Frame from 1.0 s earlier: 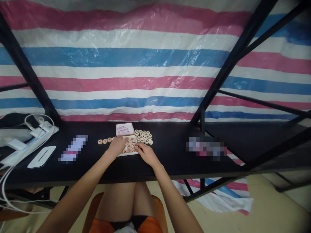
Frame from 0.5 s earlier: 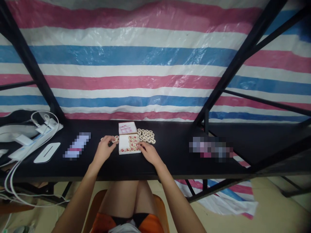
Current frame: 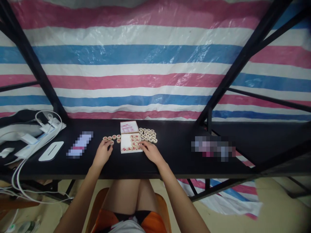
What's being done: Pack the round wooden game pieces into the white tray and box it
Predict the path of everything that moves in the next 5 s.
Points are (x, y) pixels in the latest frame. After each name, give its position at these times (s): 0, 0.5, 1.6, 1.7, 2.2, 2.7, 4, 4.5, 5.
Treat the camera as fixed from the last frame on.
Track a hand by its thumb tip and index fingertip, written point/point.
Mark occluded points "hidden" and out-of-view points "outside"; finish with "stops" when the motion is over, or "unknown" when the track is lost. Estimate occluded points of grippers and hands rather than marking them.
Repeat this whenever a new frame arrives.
round wooden game piece: (129, 149) (129, 149) (129, 149) (129, 149) (129, 149) hidden (109, 142) stops
left hand: (111, 146)/(113, 143) (110, 146)/(112, 141) (108, 143)/(111, 138) (108, 143)/(111, 139) (108, 143)/(111, 136) (128, 148)/(130, 146) (110, 142)/(110, 142) (129, 148)/(130, 148) (126, 150)/(130, 151)

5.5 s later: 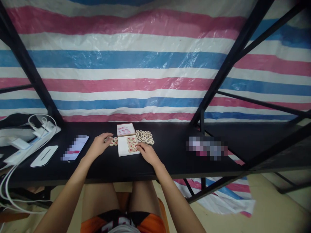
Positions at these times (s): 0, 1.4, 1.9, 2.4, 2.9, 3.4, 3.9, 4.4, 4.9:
round wooden game piece: (131, 151) hidden (116, 147) (115, 157) (117, 150) (116, 146) stops
left hand: (111, 140)/(114, 137) (128, 151)/(128, 153) (119, 147)/(121, 148) (114, 150)/(114, 151) (115, 155)/(117, 150) (115, 155)/(117, 149) (114, 155)/(117, 151) (114, 155)/(117, 154) (116, 155)/(119, 155)
right hand: (139, 147)/(136, 147) (136, 154)/(132, 151) (137, 154)/(134, 151) (135, 154)/(134, 152) (136, 155)/(133, 152) (134, 157)/(129, 151) (132, 158)/(127, 154) (133, 153)/(127, 148) (133, 154)/(130, 153)

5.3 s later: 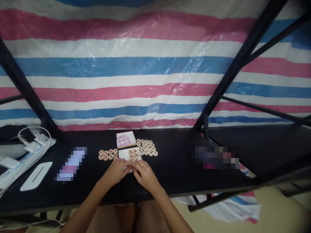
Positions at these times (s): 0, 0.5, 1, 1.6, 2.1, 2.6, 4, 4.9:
white tray: (130, 157) (130, 159) (130, 159) (131, 162) stops
round wooden game piece: hidden (133, 166) (133, 167) (109, 161) stops
left hand: (131, 167)/(131, 168) (133, 168)/(134, 168) (133, 170)/(135, 170) (110, 164)/(110, 160) (110, 167)/(111, 158) (112, 171)/(116, 167) (120, 176)/(123, 170) (105, 165)/(106, 163)
right hand: (136, 168)/(131, 167) (141, 161)/(138, 161) (142, 162)/(139, 161) (141, 163)/(139, 162) (136, 166)/(136, 166) (131, 171)/(133, 166) (138, 169)/(133, 163) (131, 166)/(132, 163)

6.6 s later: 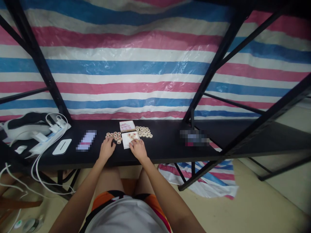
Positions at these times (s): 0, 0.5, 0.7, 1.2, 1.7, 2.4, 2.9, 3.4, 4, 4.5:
round wooden game piece: hidden hidden hidden hidden hidden (130, 145) (125, 146) (117, 142) (109, 140) (108, 140)
left hand: (114, 143)/(115, 138) (117, 145)/(120, 142) (112, 142)/(115, 141) (113, 143)/(113, 140) (112, 143)/(114, 142) (117, 143)/(119, 139) (126, 149)/(127, 146) (118, 143)/(118, 142) (108, 144)/(109, 140) (128, 148)/(129, 143)
right hand: (131, 144)/(131, 144) (131, 144)/(131, 145) (131, 144)/(131, 144) (132, 144)/(131, 141) (132, 144)/(130, 141) (130, 147)/(127, 145) (128, 148)/(126, 149) (135, 142)/(134, 140) (134, 141)/(134, 139) (133, 142)/(131, 142)

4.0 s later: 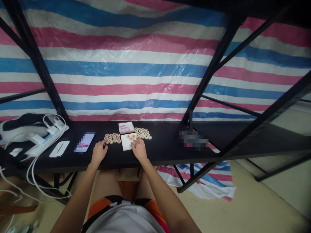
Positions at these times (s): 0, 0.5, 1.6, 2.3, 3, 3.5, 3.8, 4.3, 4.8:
round wooden game piece: hidden (132, 143) (124, 148) (117, 144) hidden hidden hidden hidden hidden
round wooden game piece: hidden hidden hidden hidden hidden (129, 145) (126, 150) (126, 152) (124, 149)
left hand: (105, 146)/(106, 142) (126, 150)/(127, 145) (122, 149)/(123, 146) (116, 147)/(118, 143) (119, 148)/(121, 146) (120, 148)/(122, 147) (124, 152)/(127, 149) (127, 155)/(127, 154) (123, 150)/(125, 149)
right hand: (132, 143)/(132, 140) (132, 143)/(130, 143) (127, 148)/(126, 146) (128, 149)/(125, 146) (130, 140)/(130, 138) (130, 146)/(129, 145) (129, 152)/(127, 151) (137, 147)/(135, 141) (133, 148)/(131, 146)

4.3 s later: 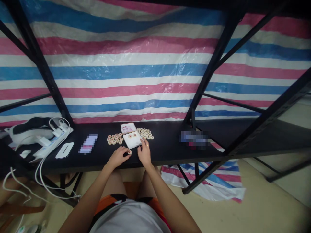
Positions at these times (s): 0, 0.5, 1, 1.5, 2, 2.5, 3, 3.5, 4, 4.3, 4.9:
round wooden game piece: (130, 152) (127, 149) (116, 145) (116, 144) hidden hidden hidden hidden hidden hidden hidden
round wooden game piece: (135, 135) (135, 135) (135, 135) (135, 135) (136, 137) (134, 137) (130, 145) (127, 145) (116, 145) (113, 145) (112, 144)
left hand: (130, 155)/(131, 154) (127, 150)/(128, 149) (117, 147)/(117, 145) (118, 147)/(118, 143) (126, 150)/(129, 148) (126, 149)/(128, 147) (128, 151)/(131, 147) (126, 147)/(128, 146) (116, 148)/(117, 146) (113, 148)/(112, 146) (129, 151)/(132, 147)
right hand: (140, 147)/(138, 141) (137, 148)/(134, 146) (136, 149)/(133, 146) (136, 150)/(133, 146) (138, 139)/(137, 136) (136, 139)/(136, 138) (133, 150)/(131, 147) (132, 150)/(132, 145) (137, 146)/(137, 144) (137, 145)/(136, 144) (135, 139)/(134, 137)

